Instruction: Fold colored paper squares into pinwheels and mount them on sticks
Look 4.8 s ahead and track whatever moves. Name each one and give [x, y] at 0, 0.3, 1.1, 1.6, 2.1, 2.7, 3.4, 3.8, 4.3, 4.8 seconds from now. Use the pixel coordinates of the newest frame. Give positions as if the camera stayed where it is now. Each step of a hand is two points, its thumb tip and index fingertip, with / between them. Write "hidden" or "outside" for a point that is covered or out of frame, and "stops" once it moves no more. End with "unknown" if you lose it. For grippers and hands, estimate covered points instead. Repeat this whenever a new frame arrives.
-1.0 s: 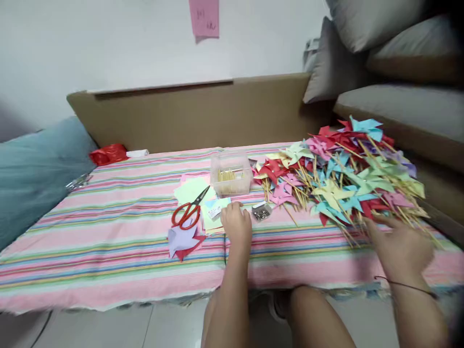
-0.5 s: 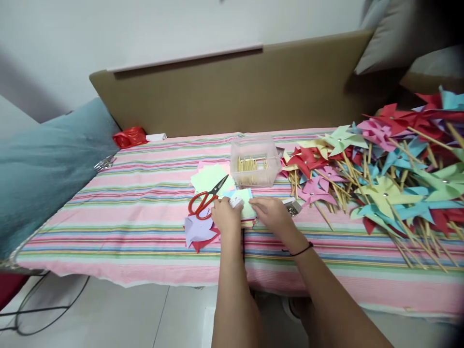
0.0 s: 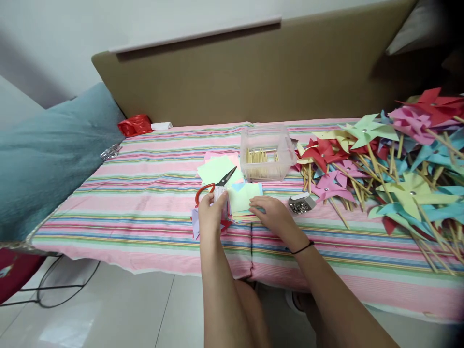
light green paper square: [244, 197] [245, 194] [296, 176] [307, 180] [326, 192] [326, 199] [325, 188] [326, 181] [331, 179] [322, 183]
small white cardboard box: [220, 198] [221, 193] [245, 195] stops
left hand: [227, 190]/[224, 195] [227, 187]/[225, 196] [249, 199]/[240, 193] [288, 175]/[288, 182] [315, 184]/[295, 178] [324, 188]/[315, 195] [319, 191]/[308, 190] [317, 192]/[298, 179] [319, 190]/[298, 179] [312, 187]/[303, 184]
right hand: [251, 208]/[248, 208] [257, 199]/[255, 205] [307, 184]/[306, 184] [321, 187]/[319, 185] [325, 195]/[325, 184] [328, 201]/[322, 188] [327, 192]/[333, 175] [327, 186]/[342, 172] [328, 183]/[349, 169] [319, 189]/[339, 170]

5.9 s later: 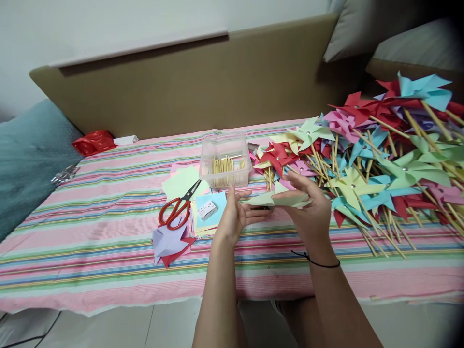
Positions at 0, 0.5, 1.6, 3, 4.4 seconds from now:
light green paper square: [274, 199] [269, 199] [268, 200] [257, 189] [261, 187]
left hand: [238, 183]/[251, 193] [254, 193]/[245, 188] [251, 199]/[243, 191] [254, 191]/[250, 181] [257, 190]/[253, 184]
right hand: [278, 196]/[288, 172] [295, 181]/[291, 176] [281, 194]/[293, 179] [280, 192]/[282, 173] [268, 193]/[272, 194]

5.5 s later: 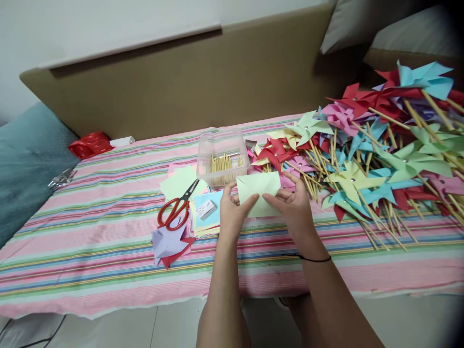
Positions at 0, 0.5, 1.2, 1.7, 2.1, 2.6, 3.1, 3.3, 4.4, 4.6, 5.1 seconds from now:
light green paper square: [259, 193] [259, 196] [265, 215] [268, 221] [269, 221] [266, 221] [264, 220] [264, 218] [258, 204] stops
left hand: [260, 193]/[243, 183] [261, 194]/[242, 184] [257, 196]/[244, 187] [262, 202]/[262, 203] [268, 208]/[263, 200] [268, 209]/[252, 194] [266, 209]/[249, 190] [265, 204]/[248, 188] [260, 194]/[239, 183] stops
right hand: [265, 193]/[282, 172] [265, 194]/[283, 172] [266, 208]/[274, 183] [268, 212]/[273, 190] [269, 212]/[273, 190] [267, 213]/[271, 191] [266, 212]/[270, 188] [265, 210]/[272, 189] [262, 197]/[277, 178] stops

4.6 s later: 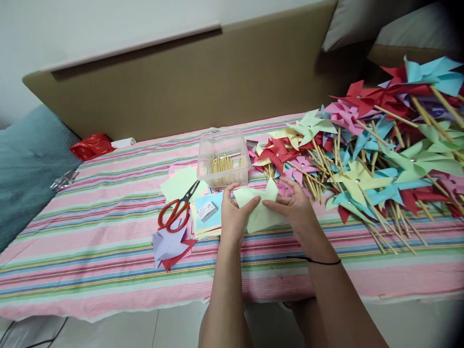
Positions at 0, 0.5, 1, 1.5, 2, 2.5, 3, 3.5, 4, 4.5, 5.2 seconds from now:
light green paper square: [260, 206] [260, 207] [262, 204] [260, 206] [267, 199] [267, 201] [265, 205] [265, 207] [264, 206] [263, 206] [240, 191]
left hand: [261, 196]/[241, 185] [262, 196]/[241, 187] [264, 196]/[243, 185] [264, 198]/[242, 186] [256, 194]/[255, 193] [268, 200]/[252, 197] [266, 199]/[247, 192] [266, 202]/[245, 192] [265, 202]/[241, 192] [264, 201]/[244, 191] [236, 189]/[216, 191]
right hand: [264, 199]/[280, 178] [263, 200]/[279, 178] [265, 197]/[281, 180] [263, 200]/[277, 181] [269, 194]/[288, 180] [268, 195]/[285, 177] [266, 200]/[281, 180] [267, 202]/[279, 182] [266, 199]/[279, 181] [265, 200]/[281, 179] [267, 199]/[262, 185]

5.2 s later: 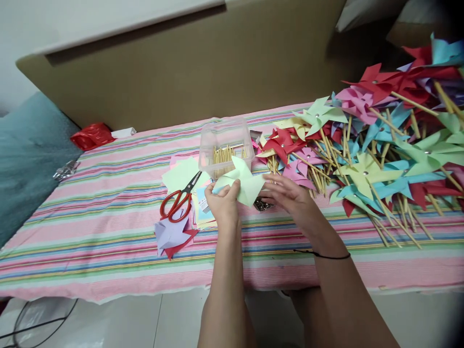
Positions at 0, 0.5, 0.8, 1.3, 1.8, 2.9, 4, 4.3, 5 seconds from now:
light green paper square: [241, 182] [244, 181] [245, 181] [256, 179] [261, 178] [262, 178] [256, 178] [259, 178] [268, 201]
left hand: [238, 179]/[217, 182] [241, 179]/[219, 182] [245, 179]/[222, 182] [257, 181]/[232, 182] [259, 181]/[233, 181] [262, 182]/[235, 182] [255, 180]/[231, 181] [259, 181]/[233, 181] [272, 202]/[254, 186]
right hand: [270, 190]/[264, 176] [260, 194]/[256, 190] [259, 194]/[258, 191] [265, 183]/[267, 184] [265, 184]/[267, 187] [266, 185]/[268, 188] [264, 183]/[283, 168] [264, 182]/[288, 168] [269, 203]/[278, 176]

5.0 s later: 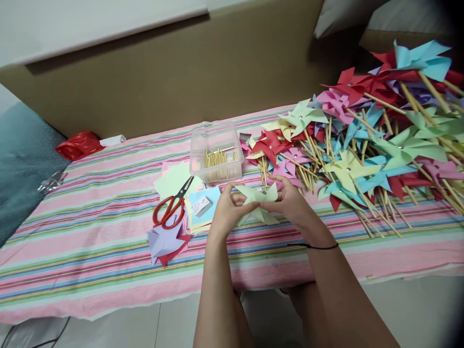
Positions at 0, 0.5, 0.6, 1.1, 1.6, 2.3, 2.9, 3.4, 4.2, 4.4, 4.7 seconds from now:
light green paper square: [258, 202] [252, 198] [237, 193] [230, 189] [231, 190] [229, 188] [232, 188] [234, 187] [244, 188] stops
left hand: [262, 203]/[244, 188] [248, 198]/[228, 186] [236, 193]/[216, 184] [228, 188]/[206, 181] [230, 189]/[209, 184] [228, 187]/[205, 183] [231, 187]/[208, 180] [234, 188]/[211, 181] [245, 191]/[223, 183] stops
right hand: [260, 204]/[268, 177] [263, 193]/[268, 175] [268, 187]/[270, 180] [260, 199]/[255, 202] [256, 197]/[252, 196] [266, 199]/[265, 204] [274, 209]/[273, 214] [270, 197]/[272, 203] [252, 195]/[253, 197] [254, 193]/[254, 193] [257, 191]/[255, 191]

